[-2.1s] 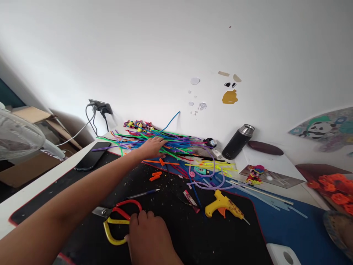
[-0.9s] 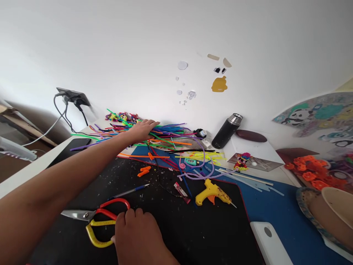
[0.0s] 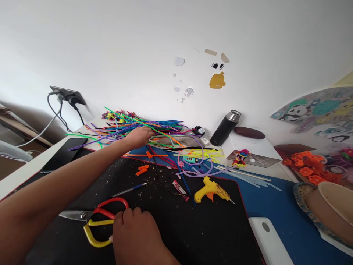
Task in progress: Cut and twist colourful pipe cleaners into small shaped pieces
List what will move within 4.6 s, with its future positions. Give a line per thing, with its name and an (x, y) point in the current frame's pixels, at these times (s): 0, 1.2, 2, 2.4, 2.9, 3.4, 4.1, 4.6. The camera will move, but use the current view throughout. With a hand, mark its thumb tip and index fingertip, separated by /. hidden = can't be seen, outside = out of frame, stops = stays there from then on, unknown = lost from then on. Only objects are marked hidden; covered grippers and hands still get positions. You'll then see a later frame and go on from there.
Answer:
bunch of multicoloured pipe cleaners: (132, 131) (140, 134) (140, 134) (140, 134) (141, 131) (140, 129) (144, 140) (145, 140)
pale mint pipe cleaner: (193, 155) (193, 155) (193, 155) (188, 161) stops
left hand: (150, 137)/(155, 137) (125, 135)/(117, 141) (180, 151)/(179, 153) (176, 153)/(175, 151) (148, 134)/(150, 128) (146, 126)/(148, 124) (149, 144)/(148, 143) (148, 146)/(153, 146)

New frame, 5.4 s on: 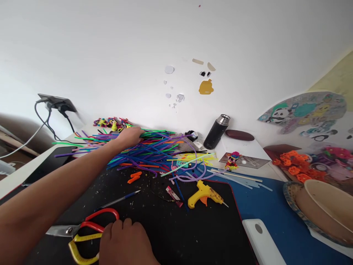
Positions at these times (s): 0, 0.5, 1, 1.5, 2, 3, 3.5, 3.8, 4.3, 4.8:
bunch of multicoloured pipe cleaners: (135, 146) (136, 143) (136, 150) (135, 150) (135, 146) (130, 148) (128, 145) (134, 146) stops
left hand: (141, 138)/(143, 136) (138, 131)/(140, 128) (144, 160)/(148, 153) (138, 163)/(149, 160) (135, 152)/(148, 148) (126, 155)/(129, 155) (152, 142)/(150, 145) (178, 139)/(177, 140) (179, 143)/(179, 142) (182, 142)/(179, 142)
right hand: (103, 245)/(109, 226) (104, 253)/(111, 230) (102, 249)/(109, 228) (104, 249)/(110, 230) (102, 252)/(110, 228) (111, 219)/(114, 223) (144, 166)/(139, 170) (142, 178)/(140, 183) (132, 185)/(135, 187) (132, 185)/(137, 186)

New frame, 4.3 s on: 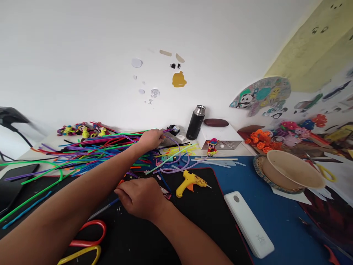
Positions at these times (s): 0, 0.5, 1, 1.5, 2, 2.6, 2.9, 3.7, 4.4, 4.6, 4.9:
long orange pipe cleaner: hidden hidden (155, 114) (132, 107) (126, 143) (122, 172) (106, 177) (88, 174) (82, 176) (76, 172) (90, 166)
left hand: (162, 139)/(162, 139) (164, 137)/(163, 138) (165, 89)/(162, 92) (59, 81)/(54, 89) (80, 146)/(76, 148) (107, 166)/(113, 163) (117, 177)/(123, 176) (97, 172)/(104, 169) (79, 168)/(90, 169) (70, 162)/(82, 165) (81, 169)/(95, 165)
right hand: (115, 191)/(120, 192) (115, 191)/(121, 191) (116, 192)/(120, 192) (120, 179)/(118, 180) (137, 163)/(129, 172) (145, 159)/(137, 171) (133, 166)/(128, 177) (143, 160)/(146, 173) (137, 164)/(135, 175) (135, 166)/(134, 175) (129, 170)/(129, 170)

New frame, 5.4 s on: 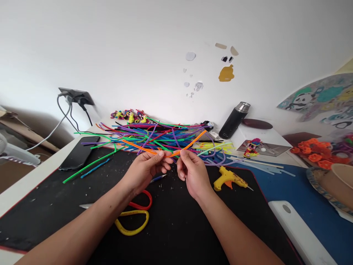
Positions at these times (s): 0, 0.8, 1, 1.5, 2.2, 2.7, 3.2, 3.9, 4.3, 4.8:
long orange pipe cleaner: (167, 155) (160, 167) (158, 159) (157, 160) (155, 152) stops
left hand: (166, 153)/(170, 156) (158, 145)/(161, 150) (161, 149)/(164, 151) (163, 152)/(162, 153) (159, 147)/(156, 150) (162, 149)/(158, 151) (162, 148)/(158, 152) (148, 139)/(149, 144) (142, 136)/(142, 138) (143, 137)/(141, 141)
right hand: (181, 149)/(180, 162) (167, 159)/(167, 175) (165, 160)/(166, 177) (163, 162)/(164, 178) (162, 165)/(166, 166) (163, 165)/(166, 171) (165, 165)/(168, 177) (165, 166)/(164, 177) (165, 163)/(164, 176) (171, 156)/(171, 173)

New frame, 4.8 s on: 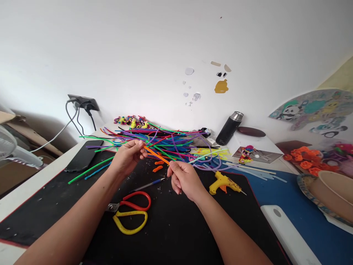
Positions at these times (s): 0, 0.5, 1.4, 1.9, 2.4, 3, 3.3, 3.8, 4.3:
long orange pipe cleaner: (156, 155) (159, 151) (157, 154) (159, 155) (167, 158) (168, 160) (165, 165) (165, 166) (160, 170)
left hand: (146, 142)/(143, 146) (149, 147)/(156, 144) (157, 152)/(157, 154) (158, 153)/(158, 154) (165, 159)/(166, 158) (162, 155)/(163, 157) (165, 158)/(163, 163) (165, 166)/(168, 166) (167, 162)/(168, 165)
right hand: (170, 159)/(170, 175) (172, 159)/(174, 174) (175, 155)/(173, 169) (181, 152)/(177, 166) (171, 159)/(169, 166) (173, 156)/(176, 167) (166, 164)/(170, 170) (164, 169)/(171, 176) (164, 166)/(166, 176)

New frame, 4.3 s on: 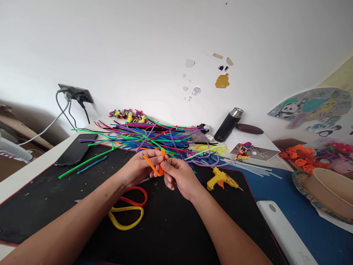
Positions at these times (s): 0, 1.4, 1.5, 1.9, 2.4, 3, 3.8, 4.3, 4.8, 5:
long orange pipe cleaner: (157, 165) (159, 154) (159, 153) (161, 152) (161, 154) (161, 156) stops
left hand: (164, 157)/(166, 160) (162, 154)/(161, 154) (163, 154)/(163, 155) (163, 154)/(163, 157) (164, 155)/(164, 158) (161, 155)/(161, 156) (162, 151)/(161, 154) (161, 151)/(159, 154) (162, 151)/(159, 155) (161, 152)/(158, 156)
right hand: (161, 161)/(163, 171) (166, 155)/(166, 165) (166, 156)/(166, 166) (166, 155)/(166, 168) (168, 154)/(170, 169) (168, 153)/(170, 170) (165, 159)/(165, 171) stops

